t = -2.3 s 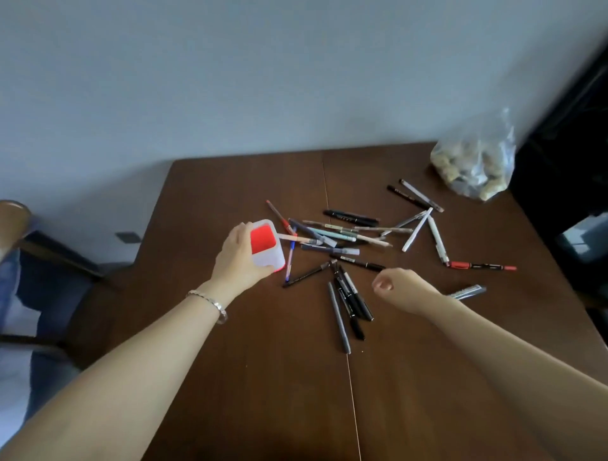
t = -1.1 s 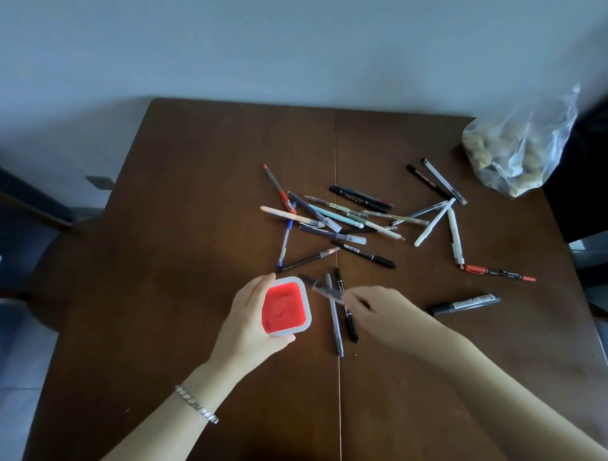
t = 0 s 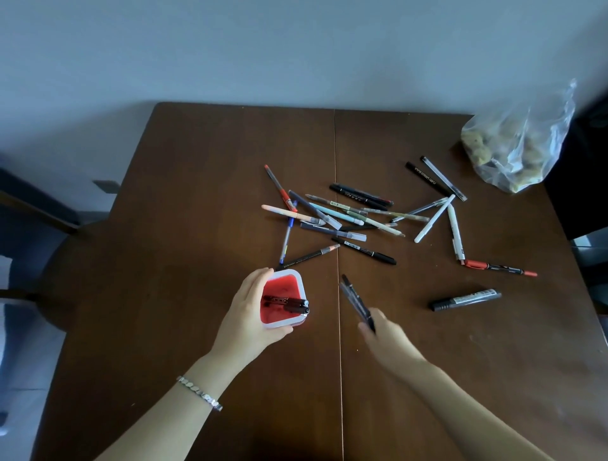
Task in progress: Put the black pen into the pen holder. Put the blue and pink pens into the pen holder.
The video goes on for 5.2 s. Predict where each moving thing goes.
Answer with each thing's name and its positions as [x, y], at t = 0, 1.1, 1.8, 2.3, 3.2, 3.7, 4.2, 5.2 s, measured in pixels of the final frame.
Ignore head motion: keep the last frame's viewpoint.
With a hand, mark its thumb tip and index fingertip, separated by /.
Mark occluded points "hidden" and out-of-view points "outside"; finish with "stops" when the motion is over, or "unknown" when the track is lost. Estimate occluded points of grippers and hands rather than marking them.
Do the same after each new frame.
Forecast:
red and white pen holder: [283, 298] [337, 306] [383, 289] [384, 290] [370, 308] [380, 306] [389, 305] [391, 306]
pair of black pens: [287, 304] [346, 317] [396, 302] [397, 306] [381, 322] [393, 322] [405, 320] [405, 321]
gray pen and black pen pair: [357, 303] [351, 300] [400, 288] [400, 290] [383, 307] [398, 305] [409, 304] [408, 305]
blue ballpoint pen: [287, 238] [287, 238] [300, 220] [288, 304] [350, 285] [384, 287] [394, 283] [394, 283]
black pen with pink cap: [310, 257] [310, 257] [302, 236] [271, 306] [359, 284] [357, 310] [372, 293] [373, 291]
pale pink pen: [293, 215] [293, 215] [293, 215] [293, 215] [293, 215] [293, 215] [325, 234] [328, 243]
dark blue pen with frosted cap: [333, 232] [333, 232] [333, 232] [333, 232] [333, 232] [333, 232] [333, 232] [340, 248]
left hand: [293, 327]/[274, 271] [333, 338]/[327, 272] [299, 251]/[291, 239] [274, 307]/[272, 316] [370, 285]/[370, 258] [335, 250]/[334, 234] [321, 246]/[315, 241] [372, 264]/[378, 251]
right hand: [361, 321]/[359, 317] [337, 343]/[346, 279] [380, 322]/[398, 269] [381, 322]/[399, 270] [364, 340]/[382, 286] [374, 336]/[393, 280] [385, 336]/[401, 278] [385, 334]/[398, 281]

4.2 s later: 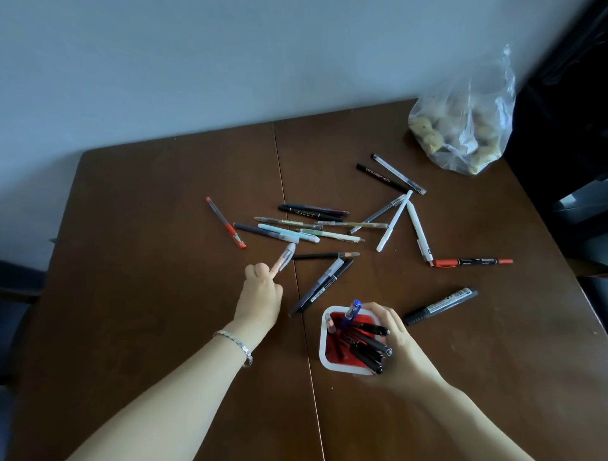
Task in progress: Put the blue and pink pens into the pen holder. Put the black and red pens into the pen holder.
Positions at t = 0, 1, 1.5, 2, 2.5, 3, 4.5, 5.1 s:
red and white pen holder: [349, 340] [351, 341] [352, 340] [357, 343] [340, 364] [348, 351] [345, 358] [330, 359]
blue ballpoint pen: [351, 313] [351, 318] [352, 318] [353, 320] [341, 344] [351, 327] hidden hidden
pale pink pen: [281, 261] [250, 328] [317, 374] hidden hidden hidden hidden hidden
dark blue pen with frosted cap: [318, 284] [276, 300] [327, 339] hidden hidden hidden hidden hidden
thick black marker: [441, 306] [441, 306] [441, 306] [441, 306] [441, 306] [455, 274] [375, 340] [336, 338]
red and black pen: [472, 262] [472, 262] [472, 262] [472, 262] [472, 262] [475, 262] [356, 336] [332, 320]
left hand: [274, 279]/[268, 274] [304, 314]/[304, 301] [337, 347]/[332, 308] [342, 360]/[344, 317] [342, 403]/[335, 325] [356, 387]/[344, 314] [347, 364]/[347, 334] [351, 385]/[320, 309]
right hand: [351, 376]/[356, 308] [350, 374]/[354, 310] [347, 372]/[355, 307] [336, 371]/[349, 314] [398, 354]/[378, 304] [471, 285]/[462, 273] [351, 335]/[357, 312] [338, 378]/[326, 316]

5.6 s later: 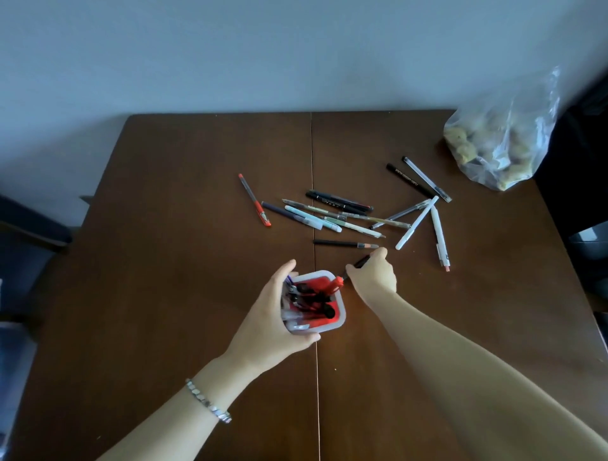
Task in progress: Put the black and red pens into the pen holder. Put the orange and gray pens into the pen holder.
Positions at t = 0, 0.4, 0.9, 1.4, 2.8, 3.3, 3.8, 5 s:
red and white pen holder: [313, 302] [285, 273] [283, 277] [283, 279] [302, 274] [305, 273] [312, 278] [318, 280]
black pen with white label: [360, 263] [365, 239] [381, 255] [305, 260] hidden hidden hidden hidden
thick black marker: [325, 310] [289, 274] [284, 278] hidden hidden hidden hidden hidden
red and black pen: [333, 286] [295, 246] [291, 252] hidden [304, 239] [309, 239] [321, 248] [328, 255]
orange pen: [255, 200] [255, 200] [255, 200] [255, 200] [255, 200] [237, 235] [291, 229] [282, 271]
gray pen with frosted cap: [292, 216] [292, 216] [292, 216] [292, 216] [292, 216] [292, 216] [302, 233] [291, 265]
left hand: [320, 331]/[302, 267] [293, 299]/[272, 235] [286, 302]/[268, 236] [287, 301]/[266, 236] [239, 203]/[256, 184] [233, 233]/[236, 229] [291, 228]/[298, 220] [301, 269]/[309, 257]
right hand: [351, 264]/[371, 258] [363, 249]/[367, 239] [369, 257]/[372, 260] [286, 271]/[298, 270] [304, 307]/[303, 235] [303, 306]/[307, 236] [307, 311]/[319, 240] [304, 311]/[320, 240]

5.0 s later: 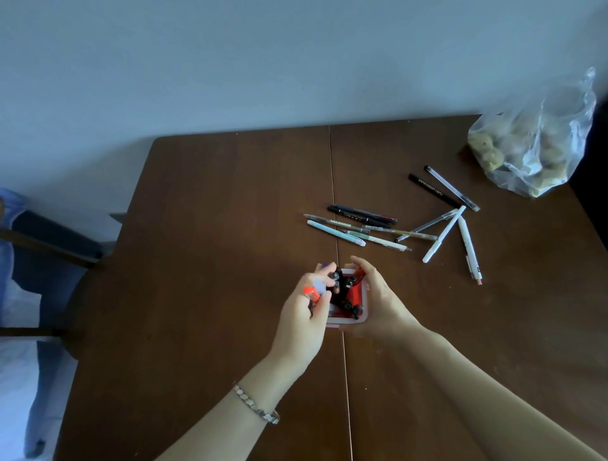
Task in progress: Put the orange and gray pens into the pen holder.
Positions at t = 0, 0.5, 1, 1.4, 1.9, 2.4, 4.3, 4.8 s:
red and black pen: [358, 277] [358, 276] [365, 277] [365, 277] [364, 277] [364, 276] [372, 275] [372, 276]
orange pen: [311, 293] [322, 296] [332, 299] [331, 300] [332, 295] hidden hidden hidden
light blue pen: [336, 233] [336, 233] [336, 233] [339, 249] [252, 253] [316, 265] [354, 301] hidden
brown patterned pen: [336, 223] [336, 223] [346, 225] [340, 239] [237, 244] [304, 266] hidden hidden
green and white pen: [379, 240] [379, 240] [379, 240] [379, 240] [379, 240] [379, 240] [379, 240] [366, 248]
left hand: [330, 289]/[338, 278] [335, 310]/[337, 280] [331, 223]/[342, 207] [319, 238]/[330, 234] [262, 252]/[269, 246] [341, 273]/[346, 253] [357, 326]/[337, 266] unknown
right hand: [333, 331]/[346, 257] [332, 331]/[346, 257] [346, 331]/[357, 252] [342, 330]/[352, 256] [342, 334]/[353, 257] [342, 331]/[353, 258] [386, 292]/[381, 236] [384, 254]/[375, 248]

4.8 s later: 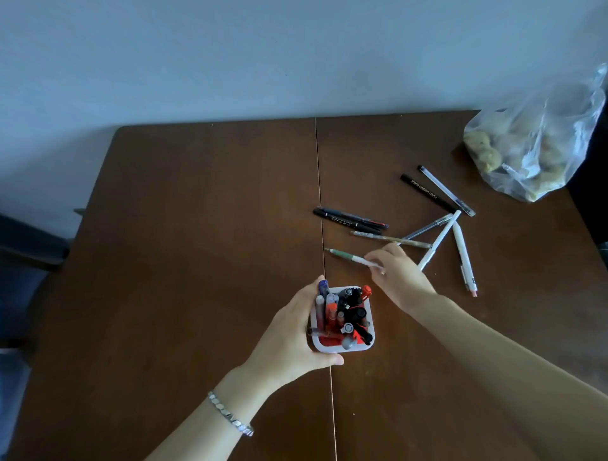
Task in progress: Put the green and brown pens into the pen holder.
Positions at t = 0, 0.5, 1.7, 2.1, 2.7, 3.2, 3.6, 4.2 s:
green and white pen: [355, 259] [396, 326] hidden hidden [344, 329] stops
gold-brown pen: [390, 239] [390, 239] [390, 239] [382, 237] [373, 267] [430, 311] [436, 324] [437, 304]
clear gray gel pen: [427, 228] [427, 228] [427, 228] [402, 241] [387, 288] [453, 364] [440, 339] [471, 332]
right hand: [375, 265]/[365, 257] [403, 314]/[398, 324] [346, 340]/[335, 305] [417, 234]/[407, 217] [393, 292]/[391, 291] [454, 353]/[423, 341] [425, 374]/[412, 335] [443, 329]/[433, 339]

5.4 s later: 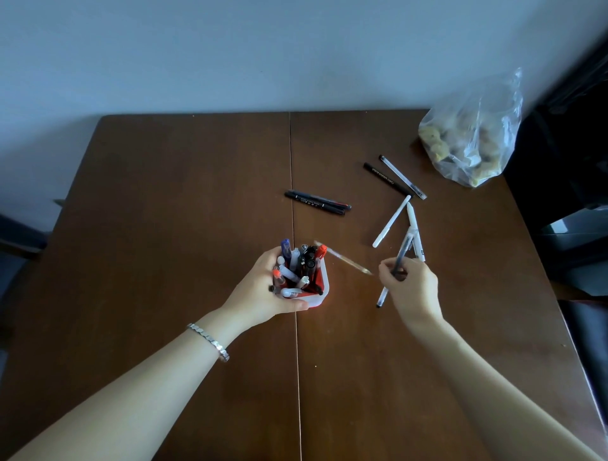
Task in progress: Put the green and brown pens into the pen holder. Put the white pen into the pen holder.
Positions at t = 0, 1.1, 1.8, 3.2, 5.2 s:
gold-brown pen: [345, 259] [331, 254] [324, 212] [357, 240] hidden
clear gray gel pen: [397, 264] [404, 235] [435, 193] [358, 239] hidden
slim white pen: [391, 221] [391, 221] [391, 221] [391, 221] [434, 229]
left hand: [309, 301]/[304, 262] [324, 237]/[328, 230] [296, 215]/[301, 211] [314, 303]/[286, 236] unknown
right hand: [385, 266]/[380, 268] [380, 239]/[384, 237] [396, 189]/[397, 187] [336, 242]/[331, 240] [439, 240]/[423, 227]

